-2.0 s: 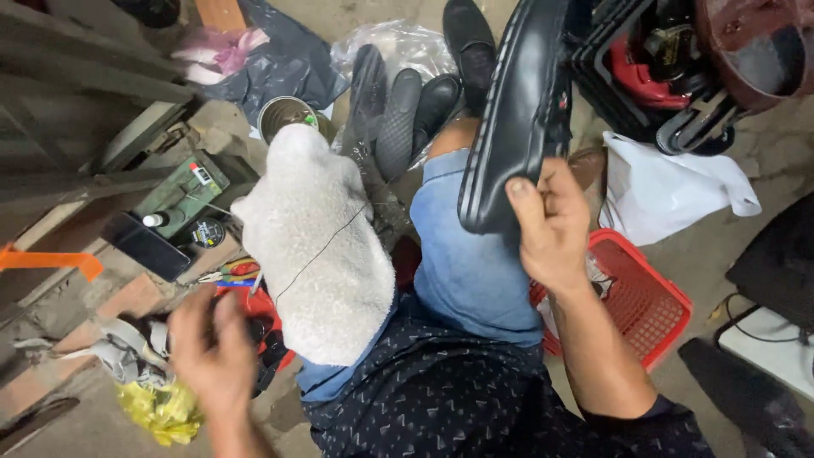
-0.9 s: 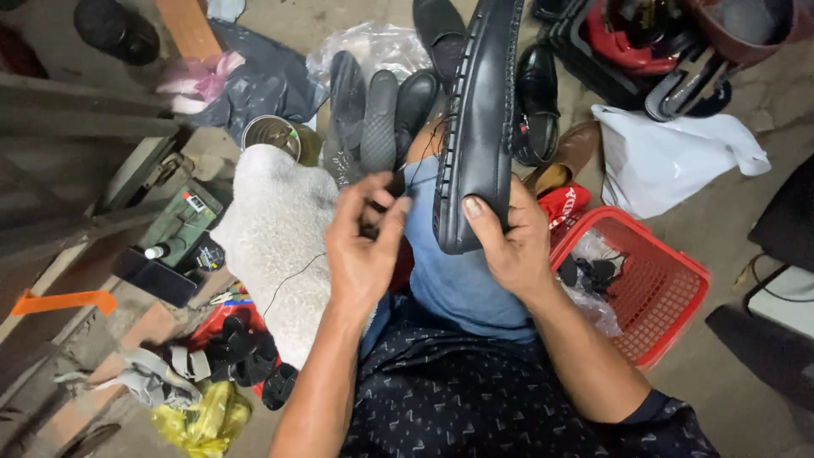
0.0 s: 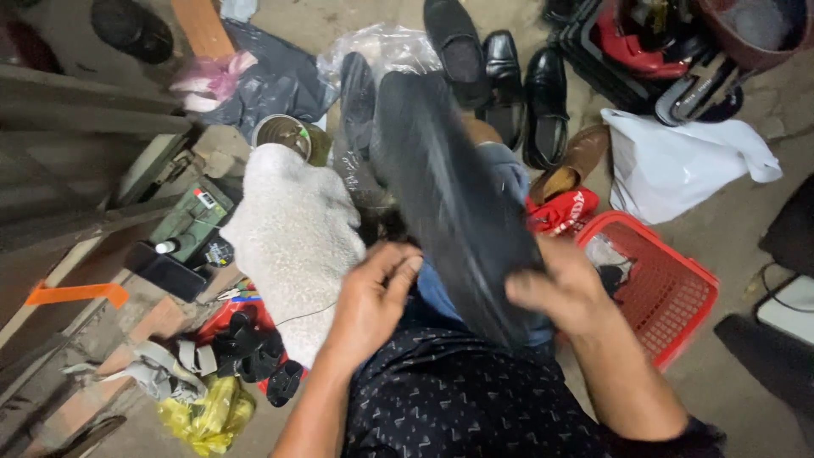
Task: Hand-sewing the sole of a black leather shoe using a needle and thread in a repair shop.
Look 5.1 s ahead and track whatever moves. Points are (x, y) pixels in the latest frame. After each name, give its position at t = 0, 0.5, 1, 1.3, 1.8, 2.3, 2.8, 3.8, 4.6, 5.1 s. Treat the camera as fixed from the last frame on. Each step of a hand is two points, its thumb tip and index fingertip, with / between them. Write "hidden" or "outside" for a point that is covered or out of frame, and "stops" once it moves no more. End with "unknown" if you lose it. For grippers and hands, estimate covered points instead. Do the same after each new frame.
black leather loafer: (455, 204) (436, 316) (435, 195) (437, 152) (449, 156) (408, 165) (431, 222) (398, 285) (389, 282) (389, 282)
sewing awl needle: (357, 289) (316, 337) (271, 391) (286, 437) (189, 441) hidden hidden (189, 380) (286, 339) (336, 317)
black sewing thread: (305, 314) (343, 240) (350, 302) (354, 335) (319, 304) (252, 270) (318, 349) (310, 292) (311, 269) (287, 281)
left hand: (415, 268)/(416, 263) (328, 228)/(323, 228) (324, 361)/(323, 349) (326, 411)/(325, 399) (234, 402)/(240, 389) (132, 421)/(136, 413) (167, 382)/(143, 362) (185, 359)/(222, 370) (215, 344)/(202, 333) (343, 293)/(351, 282)
right hand: (516, 289)/(509, 272) (495, 377)/(496, 374) (446, 260)/(432, 245) (436, 214)/(425, 185) (467, 190)/(450, 157) (454, 215)/(440, 200) (496, 249)/(467, 227) (432, 322)/(416, 314) (503, 293)/(498, 292) (505, 278)/(508, 303)

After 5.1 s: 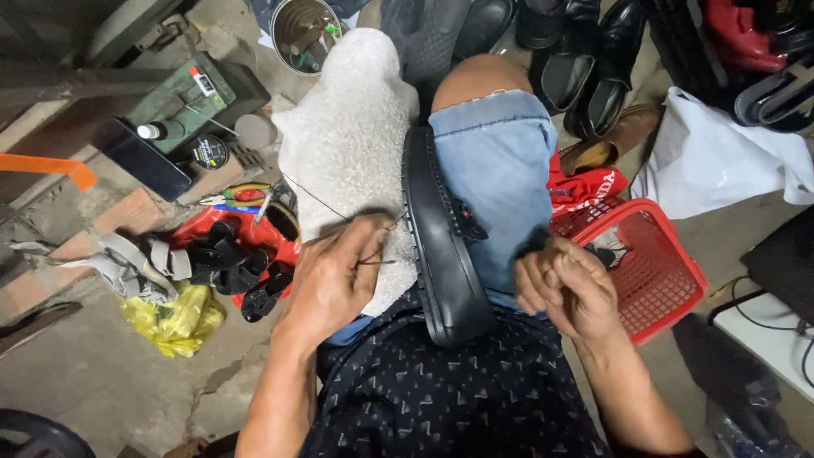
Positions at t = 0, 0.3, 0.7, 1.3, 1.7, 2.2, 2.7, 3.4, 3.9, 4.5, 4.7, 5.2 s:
black leather loafer: (443, 238) (443, 238) (443, 238) (475, 238) (478, 239) (475, 233) (463, 231) (461, 236) (450, 233) stops
sewing awl needle: (371, 262) (382, 264) (364, 269) (344, 255) (453, 260) (452, 254) (433, 255) (418, 244) (426, 242) (413, 235) stops
black sewing thread: (333, 210) (338, 205) (336, 210) (379, 216) stops
left hand: (384, 237)/(396, 227) (389, 236)/(401, 225) (376, 250)/(387, 223) (364, 266)/(356, 216) (425, 298)/(437, 266) (413, 292)/(440, 260) (396, 287)/(423, 256) (376, 279)/(413, 247) (386, 278)/(427, 240) (384, 265)/(413, 235) (370, 271)/(405, 234) (384, 250)/(401, 228)
right hand: (562, 258)/(556, 285) (560, 279)/(551, 290) (529, 299)/(532, 315) (514, 267)/(492, 260) (519, 268)/(503, 262) (507, 271)/(487, 261) (492, 273)/(478, 264) (453, 299)/(466, 296) (446, 292)/(459, 286) (553, 273)/(539, 269) (645, 257)/(670, 234) (529, 322)/(516, 307)

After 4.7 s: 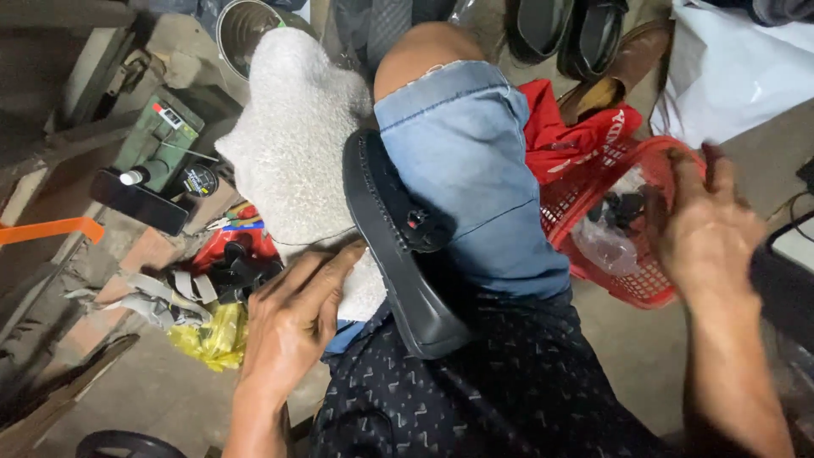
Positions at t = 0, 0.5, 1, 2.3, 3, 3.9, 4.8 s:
sewing awl needle: (361, 244) (355, 246) hidden (360, 252) (312, 276) (319, 341) (363, 345)
black sewing thread: (318, 239) (318, 239) (318, 239) (312, 239) (312, 235) (353, 263) (306, 234)
left hand: (331, 292)/(355, 247) (336, 270)/(346, 245) (357, 251)/(360, 251) (373, 255)/(366, 259) (337, 289)/(305, 301) (350, 349)/(333, 363) (379, 312)/(363, 336)
right hand: (642, 200)/(665, 168) (503, 313)/(486, 301) (443, 254)/(422, 239) (449, 278)/(424, 256) (464, 267)/(438, 261) (516, 245)/(536, 269) (504, 229)/(499, 207)

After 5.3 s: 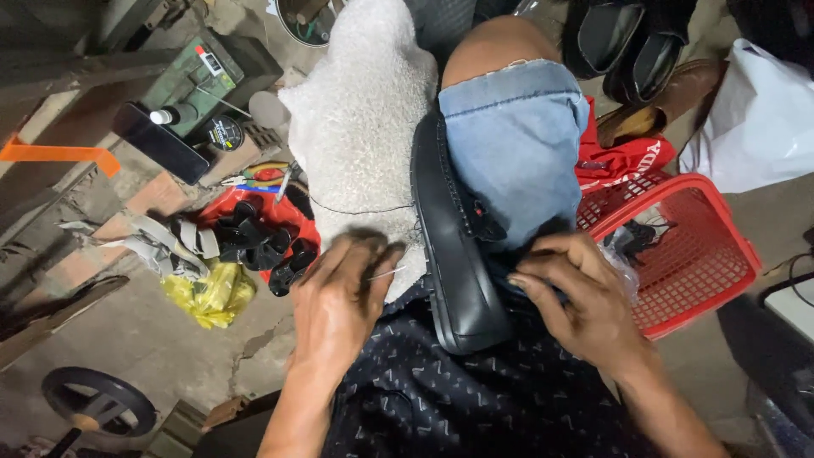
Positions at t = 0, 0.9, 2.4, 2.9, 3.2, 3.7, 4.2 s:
black leather loafer: (457, 233) (457, 233) (457, 233) (454, 229) (449, 221) (490, 209) (502, 209)
sewing awl needle: (382, 275) (200, 334) (388, 262) (393, 276) (363, 263) (400, 221) (491, 237)
black sewing thread: (369, 211) (373, 235) (410, 227) (415, 228) (404, 212) hidden hidden
left hand: (395, 253)/(383, 253) (160, 301)/(172, 305) (399, 244)/(411, 233) (400, 244)/(415, 243) (393, 248)/(395, 229) (390, 279)/(395, 233) (450, 289)/(479, 251)
right hand: (519, 280)/(520, 272) (658, 233)/(641, 252) (521, 260)/(500, 255) (512, 291)/(486, 285) (498, 295)/(489, 260) (559, 252)/(539, 235) (559, 253)/(548, 236)

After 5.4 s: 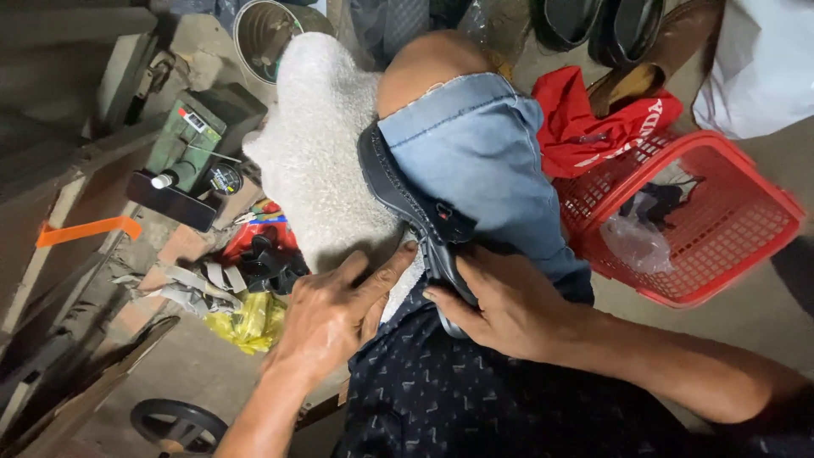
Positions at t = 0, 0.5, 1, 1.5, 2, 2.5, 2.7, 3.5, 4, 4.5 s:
black leather loafer: (420, 223) (430, 233) (411, 246) (428, 251) (440, 241) (418, 255) (409, 259) (402, 262) stops
sewing awl needle: (412, 247) (404, 246) hidden hidden hidden (376, 278) (370, 277) (317, 291) (356, 328) hidden
black sewing thread: hidden hidden hidden hidden hidden hidden hidden (358, 259) (356, 282) (349, 284)
left hand: (382, 285)/(410, 246) (380, 284)/(401, 250) (364, 283)/(370, 262) (379, 275)/(395, 263) (379, 272)/(396, 265) (381, 289)/(372, 280) (390, 287)/(348, 289) (332, 294)/(329, 300) (382, 322)/(375, 320) (354, 325)/(341, 359)
right hand: (437, 298)/(434, 263) (456, 312)/(449, 270) (484, 267)/(480, 253) (477, 274)/(455, 261) (469, 251)/(447, 234) (476, 284)/(444, 246) (471, 280)/(447, 272) (547, 306)/(553, 307) (544, 278)/(529, 295) (532, 252)/(530, 290)

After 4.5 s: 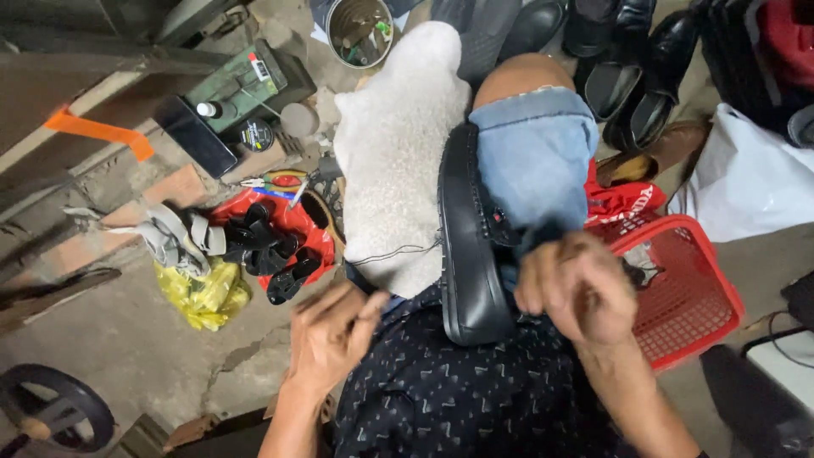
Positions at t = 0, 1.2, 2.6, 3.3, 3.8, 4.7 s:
black leather loafer: (474, 235) (493, 216) (468, 196) stops
sewing awl needle: hidden (419, 245) (144, 310) (265, 246) (397, 243) (431, 259)
black sewing thread: (397, 251) (433, 209) (374, 200) (378, 210) (422, 196) (373, 219)
left hand: (382, 295)/(358, 325) (443, 227)/(444, 209) (161, 291)/(175, 301) (288, 232)/(279, 217) (410, 213)/(424, 206) (429, 235)/(452, 202)
right hand: (581, 257)/(570, 291) (537, 265)/(527, 256) (515, 228)/(489, 204) (551, 247)/(552, 266) (628, 235)/(596, 269) (632, 268)/(623, 280)

